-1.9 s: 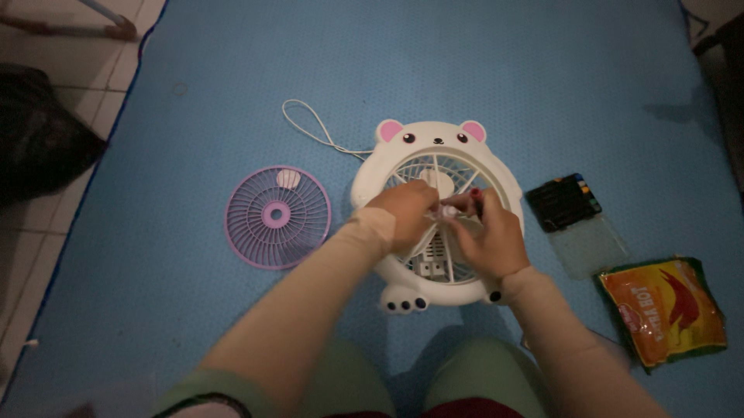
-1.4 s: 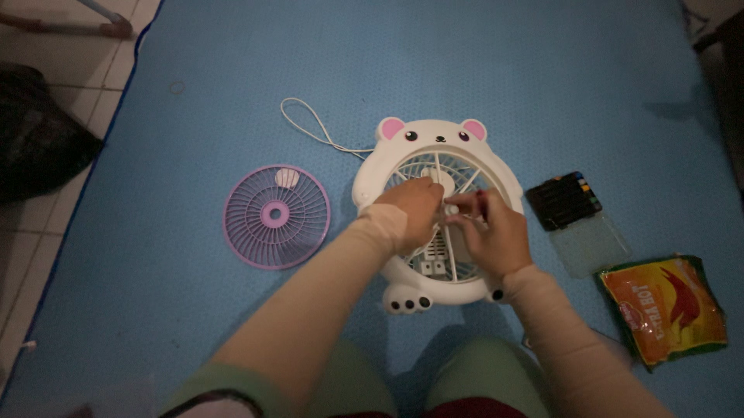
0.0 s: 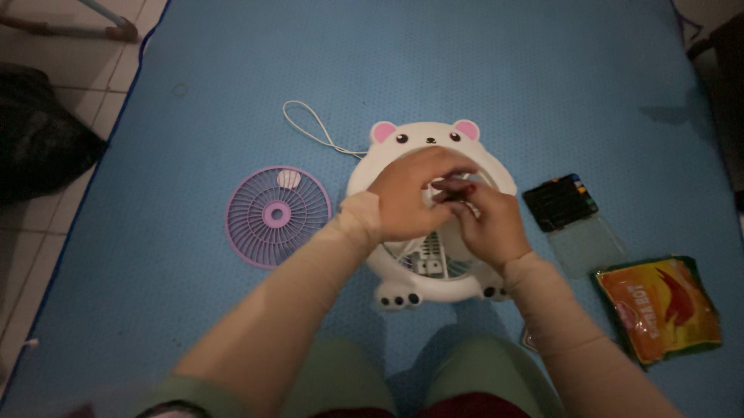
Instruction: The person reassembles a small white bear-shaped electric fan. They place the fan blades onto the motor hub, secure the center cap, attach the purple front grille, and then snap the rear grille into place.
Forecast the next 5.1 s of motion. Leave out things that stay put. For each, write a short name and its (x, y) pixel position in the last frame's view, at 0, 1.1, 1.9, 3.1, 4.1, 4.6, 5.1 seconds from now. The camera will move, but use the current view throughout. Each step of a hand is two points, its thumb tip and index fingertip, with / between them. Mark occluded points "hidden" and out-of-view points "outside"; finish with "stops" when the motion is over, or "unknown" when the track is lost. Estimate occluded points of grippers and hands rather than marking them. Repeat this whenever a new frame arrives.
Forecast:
black screwdriver with red top: (451, 192) (445, 192) (440, 191) (443, 191) (296, 264) (298, 258) (316, 243)
small white center cap: (431, 196) hidden (427, 208) (433, 199) (305, 275) (301, 270) (296, 264)
left hand: (449, 208)/(468, 176) (441, 200)/(450, 185) (422, 218)/(418, 209) (415, 213)/(419, 201) (288, 275)/(287, 269) (298, 282)/(297, 264) (288, 275)/(288, 255)
right hand: (451, 203)/(442, 184) (430, 203)/(432, 182) (444, 202)/(428, 181) (439, 203)/(440, 187) (312, 273)/(306, 267) (304, 268)/(304, 260) (303, 249)/(311, 260)

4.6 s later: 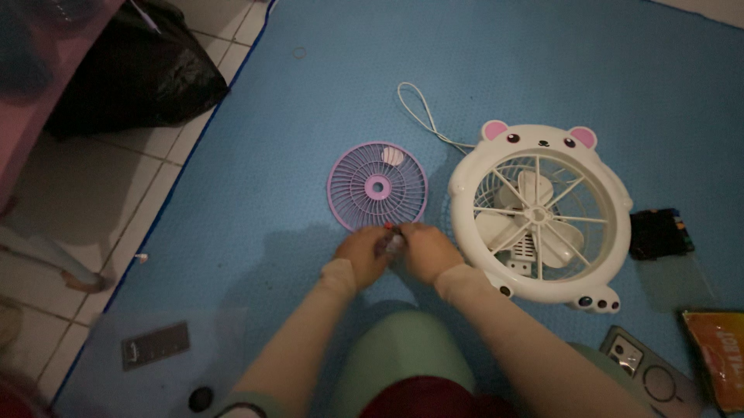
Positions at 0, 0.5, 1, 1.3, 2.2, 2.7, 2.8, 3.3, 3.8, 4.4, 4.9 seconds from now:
black screwdriver with red top: (394, 230) (415, 220) (411, 222) (409, 220) (390, 228) (403, 220) (403, 220) (445, 203) (579, 199) (673, 208) (640, 206)
small white center cap: (395, 243) (395, 235) (395, 240) (391, 235) (383, 235) (388, 222) (392, 225) (430, 212) (553, 199) (622, 212) (598, 207)
left hand: (391, 252)/(392, 236) (390, 243)/(392, 225) (384, 248)/(384, 238) (382, 240)/(384, 231) (375, 240)/(372, 237) (385, 239)/(382, 234) (389, 238)/(386, 231) (402, 237)/(393, 234) (443, 197)/(440, 183) (559, 216)/(563, 183) (530, 183)/(530, 145)
right hand: (400, 241)/(399, 234) (404, 222)/(404, 236) (399, 226)/(393, 243) (396, 222)/(399, 236) (391, 241)/(391, 229) (384, 237)/(393, 212) (386, 239)/(396, 216) (424, 226)/(430, 195) (549, 204)/(545, 193) (642, 207)/(630, 198) (600, 214)/(604, 199)

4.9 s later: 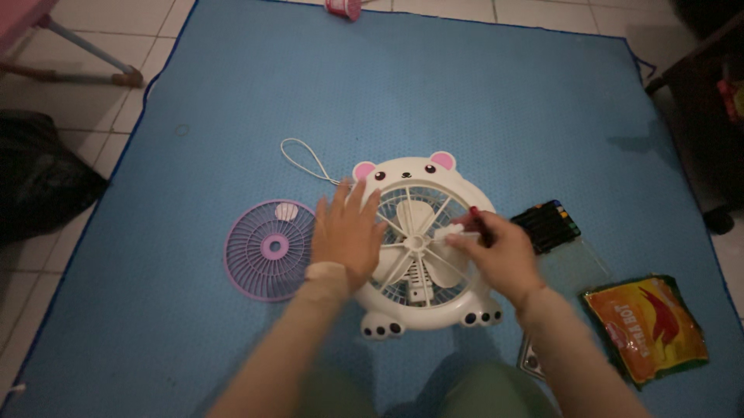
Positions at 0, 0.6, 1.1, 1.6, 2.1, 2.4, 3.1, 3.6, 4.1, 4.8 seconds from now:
black screwdriver with red top: (481, 225) (424, 234) (436, 235) (486, 213) (478, 213) (427, 228) (319, 290) (387, 248) (496, 224) (470, 234)
small white center cap: (450, 233) (410, 239) (416, 238) (423, 236) (424, 243) hidden hidden hidden hidden hidden
left hand: (385, 226)/(377, 191) (364, 256)/(365, 233) (419, 257)/(422, 230) (417, 244)/(428, 231) (422, 255)/(427, 231) (355, 222)/(349, 200) (302, 323)/(299, 314) (305, 280)/(300, 275) (435, 238)/(446, 223) (431, 249)/(427, 183)
right hand: (451, 240)/(455, 225) (409, 248)/(418, 235) (419, 249)/(428, 232) (464, 215)/(461, 217) (458, 220)/(453, 219) (408, 232)/(400, 230) (315, 302)/(309, 293) (382, 241)/(368, 255) (502, 213)/(482, 216) (451, 243)/(438, 232)

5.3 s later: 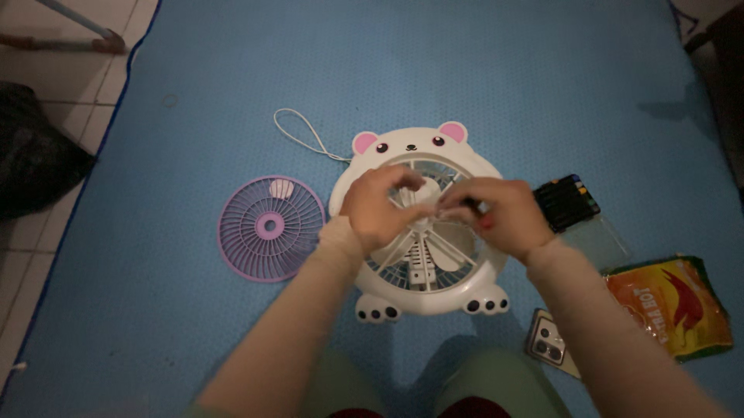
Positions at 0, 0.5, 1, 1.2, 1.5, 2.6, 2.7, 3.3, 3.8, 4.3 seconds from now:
black screwdriver with red top: (478, 211) (455, 225) (460, 226) (462, 223) (459, 221) (459, 228) (450, 217) (456, 223) (455, 240) (465, 238)
left hand: (432, 217)/(422, 186) (419, 227)/(421, 212) stops
right hand: (447, 215)/(441, 205) (445, 221)/(437, 217) (444, 220)/(438, 215) (440, 224)/(438, 214) (443, 220)/(438, 213) (452, 225)/(436, 215) (449, 216)/(437, 211) (449, 221)/(434, 212) (450, 236)/(440, 222) (451, 229)/(436, 217)

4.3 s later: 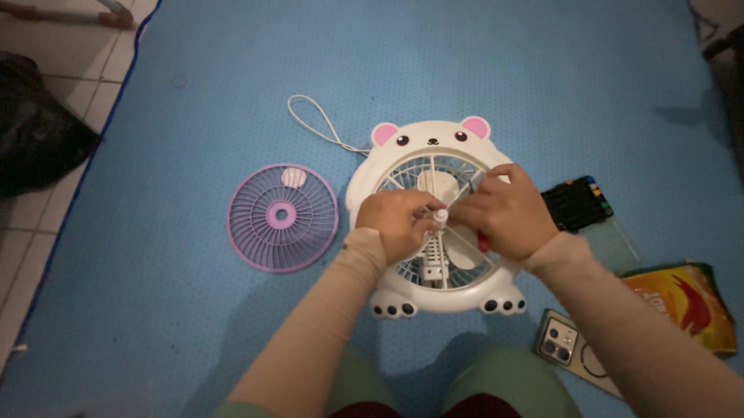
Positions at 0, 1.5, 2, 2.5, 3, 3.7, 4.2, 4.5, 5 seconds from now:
black screwdriver with red top: (482, 238) (485, 222) hidden hidden hidden hidden hidden hidden hidden
right hand: (469, 228)/(454, 216) (454, 223)/(452, 212) (454, 222)/(451, 214) (455, 223)/(454, 210) (461, 228)/(452, 216) stops

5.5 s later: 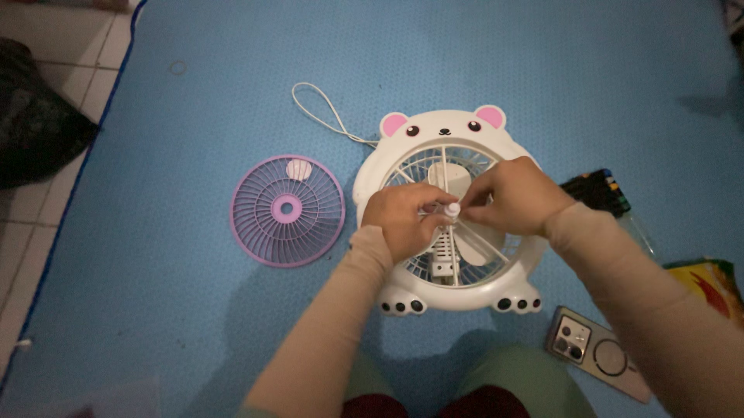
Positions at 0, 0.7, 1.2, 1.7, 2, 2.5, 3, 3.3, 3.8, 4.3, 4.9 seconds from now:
black screwdriver with red top: hidden hidden (496, 210) (513, 204) (526, 201) (550, 194) (537, 175) (519, 186) (500, 193) (485, 191) (492, 185)
left hand: (449, 221)/(453, 204) (449, 222)/(454, 205) (450, 222)/(454, 205) (448, 222)/(454, 204) (451, 222)/(455, 205) (505, 222)/(502, 174) (523, 205)/(521, 192) (452, 220)/(459, 184) (445, 215)/(453, 202) (470, 209)/(473, 167) (487, 198)/(522, 170)
right hand: (469, 216)/(466, 206) (468, 219)/(464, 209) (466, 221)/(466, 208) (466, 222)/(465, 205) (474, 219)/(472, 206) (611, 107)/(570, 138) (524, 186)/(511, 158) (534, 173)/(525, 178) (503, 184)/(496, 190) (461, 200)/(476, 185) (479, 210)/(472, 187)

